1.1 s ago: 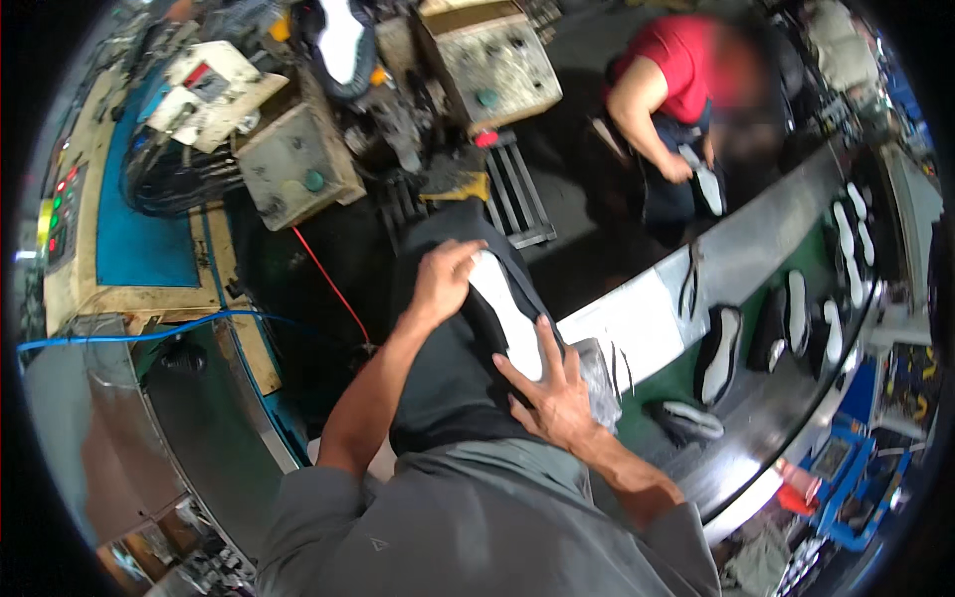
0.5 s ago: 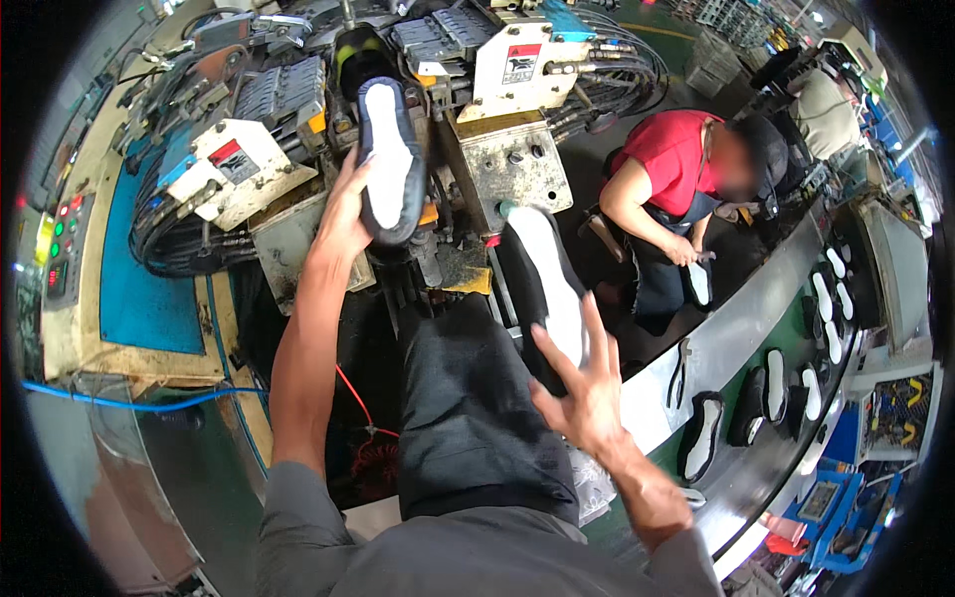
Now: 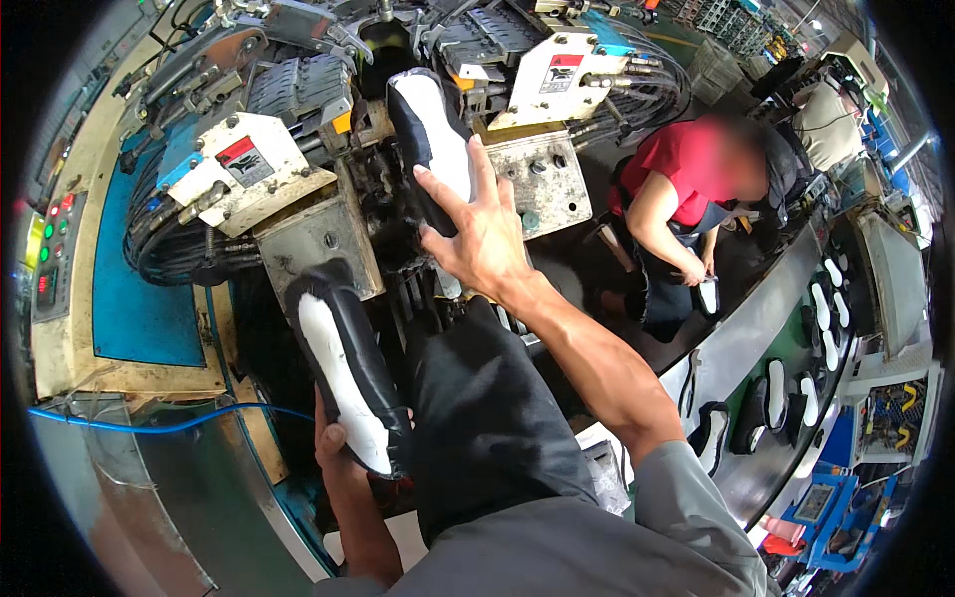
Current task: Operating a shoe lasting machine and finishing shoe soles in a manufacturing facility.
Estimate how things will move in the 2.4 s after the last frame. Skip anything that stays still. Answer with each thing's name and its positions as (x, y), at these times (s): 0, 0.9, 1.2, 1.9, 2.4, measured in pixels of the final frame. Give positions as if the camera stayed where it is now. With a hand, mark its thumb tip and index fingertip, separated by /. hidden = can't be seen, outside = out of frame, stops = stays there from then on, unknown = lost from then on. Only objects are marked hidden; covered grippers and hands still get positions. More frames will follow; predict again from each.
black shoe with white insole: (437, 146) (414, 162) (397, 120) hidden hidden
black shoe with white insole: (346, 376) (411, 431) (421, 397) (438, 342) (486, 413)
left hand: (332, 426)/(344, 363) (399, 462)/(403, 413) (406, 436)/(407, 387) (424, 385)/(410, 330) (469, 434)/(457, 377)
right hand: (433, 234)/(418, 175) (409, 248)/(400, 189) (387, 193)/(382, 134) (372, 161)/(368, 109) (521, 402)/(490, 393)

